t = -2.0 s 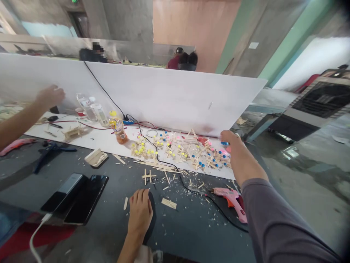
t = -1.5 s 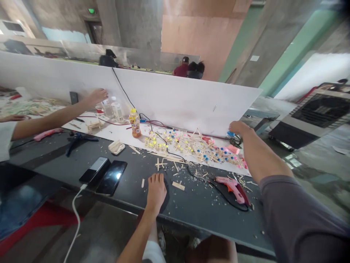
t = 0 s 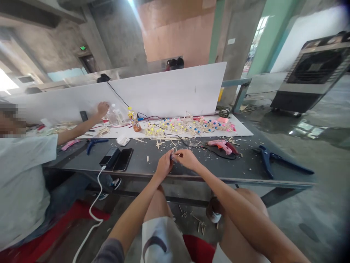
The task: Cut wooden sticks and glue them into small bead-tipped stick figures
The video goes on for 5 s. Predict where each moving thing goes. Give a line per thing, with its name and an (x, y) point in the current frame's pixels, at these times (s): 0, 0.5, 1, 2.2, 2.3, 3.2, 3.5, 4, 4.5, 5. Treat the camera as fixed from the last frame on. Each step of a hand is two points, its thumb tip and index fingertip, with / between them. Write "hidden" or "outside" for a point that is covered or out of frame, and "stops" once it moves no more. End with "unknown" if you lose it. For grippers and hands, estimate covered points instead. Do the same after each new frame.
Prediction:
small clear bag of blue clay: (173, 156) (177, 157) (177, 150) (177, 156) (177, 156) (175, 157) (176, 155) (175, 154) (174, 152) (170, 153)
left hand: (172, 159)/(174, 150) (174, 158)/(175, 151) (180, 154)/(178, 143) (181, 153)/(182, 151) (181, 152)/(182, 151) (178, 151)/(177, 157) (180, 149)/(179, 157) (175, 149)/(173, 157) (174, 149)/(174, 152) (180, 154)/(177, 144)
right hand: (175, 155)/(176, 161) (175, 155)/(177, 160) (180, 145)/(181, 151) (179, 146)/(180, 153) (179, 146)/(180, 153) (178, 151)/(179, 156) (180, 149)/(180, 154) (180, 151)/(180, 155) (181, 151)/(179, 152) (180, 150)/(178, 149)

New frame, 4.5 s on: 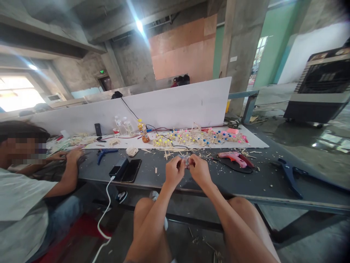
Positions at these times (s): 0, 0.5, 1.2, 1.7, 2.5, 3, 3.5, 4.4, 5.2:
left hand: (184, 160)/(184, 163) (191, 165)/(187, 155) (188, 162)/(188, 157) (189, 163)/(186, 153) (188, 165)/(186, 170) (187, 169)/(187, 174) (176, 154)/(179, 157) (180, 157)/(182, 162) (178, 156)/(178, 158)
right hand: (192, 162)/(190, 164) (190, 161)/(188, 160) (187, 167)/(180, 167) (189, 166)/(183, 167) (190, 165)/(184, 163) (190, 167)/(189, 169) (184, 161)/(184, 164) (183, 162)/(182, 162) (184, 161)/(182, 161)

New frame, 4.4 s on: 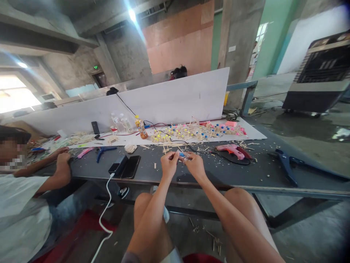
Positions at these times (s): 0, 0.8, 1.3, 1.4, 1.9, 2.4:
small clear bag of blue clay: (182, 156) (181, 156) (179, 153) (180, 153) (174, 156) (171, 163)
left hand: (178, 152)/(179, 157) (176, 151)/(176, 153) (175, 150)/(173, 151) (175, 150)/(172, 151) (170, 151)/(169, 153) (166, 162)/(167, 163)
right hand: (181, 157)/(180, 157) (182, 156)/(180, 155) (186, 151)/(185, 151) (188, 151)/(186, 148) (190, 148)/(189, 149) (192, 149)/(190, 147)

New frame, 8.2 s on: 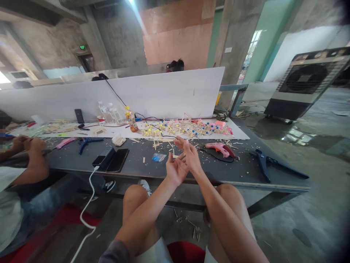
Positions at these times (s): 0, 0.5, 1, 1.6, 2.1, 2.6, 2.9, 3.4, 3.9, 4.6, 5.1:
small blue clay bead: hidden hidden hidden (172, 160) (179, 152) (184, 147) (185, 148) (187, 146) (187, 146) (185, 147) (189, 146)
crossed wooden stick figure: (156, 145) (156, 145) (156, 145) (156, 145) (156, 145) (157, 145) (158, 145) (164, 143) (170, 144) stops
left hand: (172, 150)/(186, 150) (174, 150)/(186, 149) (172, 152)/(185, 148) (164, 147)/(178, 146) (145, 134)/(151, 134) (155, 144)/(154, 146) (156, 142)/(156, 145) (167, 142)/(167, 144) (169, 144)/(169, 145) (172, 143)/(173, 143) (171, 141)/(171, 142)
right hand: (184, 142)/(175, 138) (171, 152)/(167, 143) (169, 154)/(167, 144) (173, 163)/(169, 157) (180, 152)/(177, 149) (186, 144)/(182, 145) (186, 146)/(183, 145) (189, 143)/(184, 143) (189, 144)/(186, 146) stops

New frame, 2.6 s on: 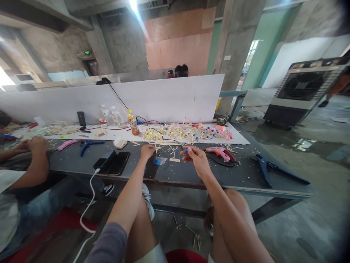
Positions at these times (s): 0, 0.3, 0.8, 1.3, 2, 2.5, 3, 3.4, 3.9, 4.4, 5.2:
crossed wooden stick figure: (158, 148) (160, 148) (166, 146) (171, 148) stops
left hand: (156, 148)/(155, 150) (157, 145)/(158, 148) (168, 145)/(169, 147) (170, 148)/(171, 149) (173, 147)/(174, 146) (173, 144)/(173, 145) (171, 144)/(170, 142) (171, 144)/(170, 141) (173, 145)/(168, 142) stops
right hand: (188, 148)/(184, 149) (187, 150)/(185, 148) (191, 147)/(185, 147) (190, 148)/(187, 149) (189, 147)/(187, 149) (192, 146)/(189, 150) (192, 147)/(188, 148) (194, 146)/(189, 149) (191, 148)/(190, 148) stops

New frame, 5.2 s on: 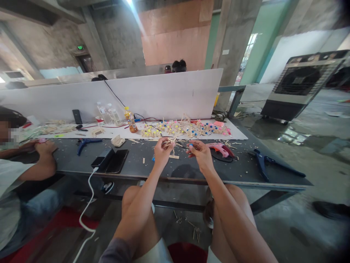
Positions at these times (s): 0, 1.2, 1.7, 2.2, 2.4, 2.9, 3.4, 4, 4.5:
right hand: (191, 143)/(190, 143) (188, 145)/(187, 144) (186, 147)/(185, 144) (185, 147)/(184, 144) (185, 147)/(184, 144) (187, 146)/(186, 142) (188, 145)/(187, 140) (185, 148)/(185, 141) (185, 150)/(185, 142)

